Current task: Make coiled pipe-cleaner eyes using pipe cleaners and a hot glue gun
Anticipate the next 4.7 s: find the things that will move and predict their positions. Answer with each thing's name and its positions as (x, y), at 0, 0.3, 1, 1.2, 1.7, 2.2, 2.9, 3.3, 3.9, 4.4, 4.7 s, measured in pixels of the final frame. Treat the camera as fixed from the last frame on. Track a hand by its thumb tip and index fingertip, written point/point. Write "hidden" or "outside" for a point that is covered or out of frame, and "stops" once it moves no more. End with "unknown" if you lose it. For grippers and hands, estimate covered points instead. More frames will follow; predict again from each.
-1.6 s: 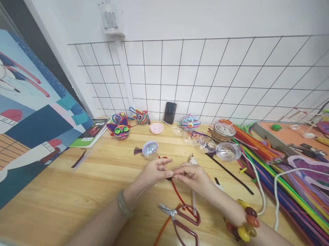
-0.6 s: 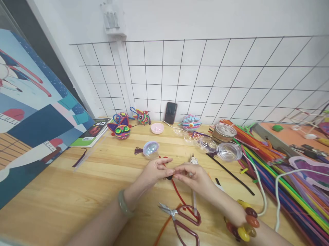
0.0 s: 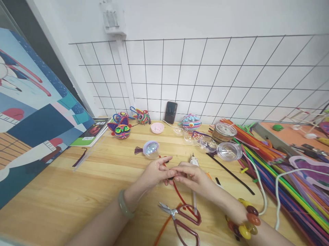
black and orange pipe-cleaner coil: (171, 178) (173, 173) (177, 168) stops
left hand: (176, 172)/(172, 158) (173, 165)/(173, 159) (174, 166)/(175, 173) (176, 170)/(176, 174) (177, 171)/(175, 175) (178, 173)/(176, 177) (175, 170)/(174, 178) (176, 170)/(174, 178) (176, 170)/(174, 179) (176, 170)/(176, 178) (170, 162)/(173, 171)
right hand: (176, 178)/(169, 174) (177, 176)/(173, 170) (181, 172)/(178, 166) (181, 173)/(177, 167) (180, 174)/(174, 169) (179, 175)/(173, 169) (179, 172)/(175, 168) stops

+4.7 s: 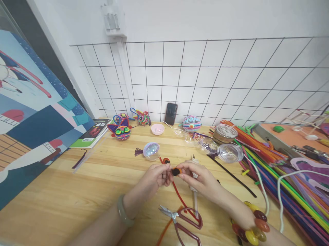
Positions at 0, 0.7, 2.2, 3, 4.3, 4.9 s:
left hand: (170, 164)/(174, 174) (172, 165)/(170, 167) (178, 174)/(176, 179) (176, 171)/(178, 175) (168, 160)/(171, 170) (176, 174)/(173, 161)

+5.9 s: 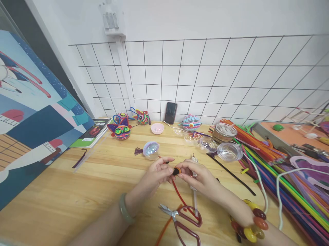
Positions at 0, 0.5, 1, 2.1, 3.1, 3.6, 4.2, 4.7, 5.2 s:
black and orange pipe-cleaner coil: (176, 171) (176, 170) (176, 169) (176, 173) (174, 166) (185, 161) (177, 170) (161, 155) (157, 151)
red pipe cleaner: (178, 194) (178, 194) (178, 194) (178, 194) (178, 194) (178, 194) (178, 194) (170, 176) (171, 178)
left hand: (174, 169)/(174, 161) (176, 171)/(174, 160) (172, 165)/(173, 158) (176, 172)/(172, 157) (174, 167)/(158, 148) (165, 158)/(164, 161) (171, 163)/(170, 166) (159, 153)/(154, 148) (155, 151)/(150, 145)
right hand: (180, 175)/(176, 170) (180, 174)/(176, 169) (181, 173)/(177, 168) (179, 177)/(174, 170) (179, 169)/(175, 163) (186, 160)/(187, 164) (177, 171)/(179, 173) (170, 187)/(167, 185) (174, 181)/(172, 186)

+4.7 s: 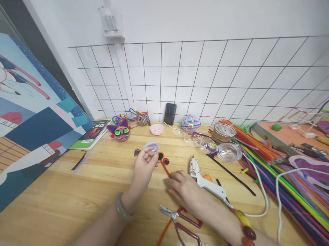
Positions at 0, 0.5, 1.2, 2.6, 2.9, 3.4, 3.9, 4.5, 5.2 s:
black and orange pipe-cleaner coil: (160, 156) (157, 152) (156, 153) (174, 171) (171, 168) (176, 174) stops
red pipe cleaner: (170, 177) (170, 179) (174, 187) (198, 151) (191, 152) (180, 168) stops
left hand: (159, 154)/(154, 149) (155, 152)/(150, 146) (156, 153)/(150, 146) (176, 171)/(174, 163) (171, 165)/(172, 164) (178, 172)/(177, 168) (179, 176)/(175, 161) (180, 176)/(181, 170) (181, 176)/(180, 169)
right hand: (170, 188)/(167, 187) (174, 182)/(172, 187) (179, 188)/(172, 187) (195, 151)/(197, 150) (187, 156)/(186, 164) (184, 174)/(177, 173) (185, 172)/(179, 173) stops

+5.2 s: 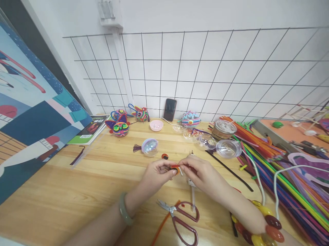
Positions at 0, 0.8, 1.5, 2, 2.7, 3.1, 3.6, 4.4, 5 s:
black and orange pipe-cleaner coil: (174, 170) (175, 171) (176, 174) (170, 168) (163, 158) (165, 162) (168, 165) stops
red pipe cleaner: (177, 165) (178, 166) (178, 168) (186, 165) (189, 185) (174, 194) (168, 195) (162, 196) (162, 197)
left hand: (180, 172)/(179, 166) (180, 173)/(178, 167) (178, 169)/(179, 170) (172, 163)/(170, 157) (161, 155)/(158, 147) (163, 158)/(159, 150) (166, 161)/(161, 152) stops
right hand: (183, 167)/(180, 170) (183, 168)/(179, 171) (183, 168)/(180, 172) (185, 167)/(178, 167) (180, 167)/(175, 164) (172, 169)/(172, 173) (170, 172)/(170, 175) (169, 170)/(166, 180) (168, 169)/(166, 179)

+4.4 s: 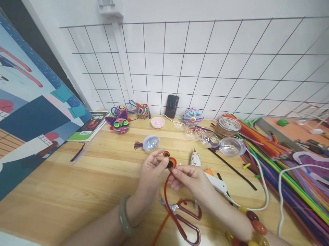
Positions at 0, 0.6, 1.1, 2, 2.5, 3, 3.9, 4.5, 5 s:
black and orange pipe-cleaner coil: (171, 164) (172, 164) (173, 164) (173, 160) (170, 160) (170, 159) (166, 154) stops
red pipe cleaner: (166, 195) (165, 196) (165, 196) (170, 192) (236, 150) (208, 155) hidden hidden hidden
white hot glue gun: (208, 176) (208, 176) (208, 176) (208, 176) (208, 176) (208, 176) (206, 150) (198, 153) (196, 153)
left hand: (169, 159)/(164, 150) (170, 159)/(165, 149) (171, 160)/(161, 144) (175, 161)/(169, 150) (172, 159)/(169, 155) (173, 159)/(165, 149) (167, 154)/(164, 152) stops
right hand: (172, 169)/(169, 179) (172, 168)/(169, 178) (171, 168)/(170, 177) (176, 164)/(177, 174) (228, 140)/(226, 142) (214, 167)/(213, 166) (204, 158)/(203, 154) (195, 164)/(199, 179) (192, 164)/(202, 182)

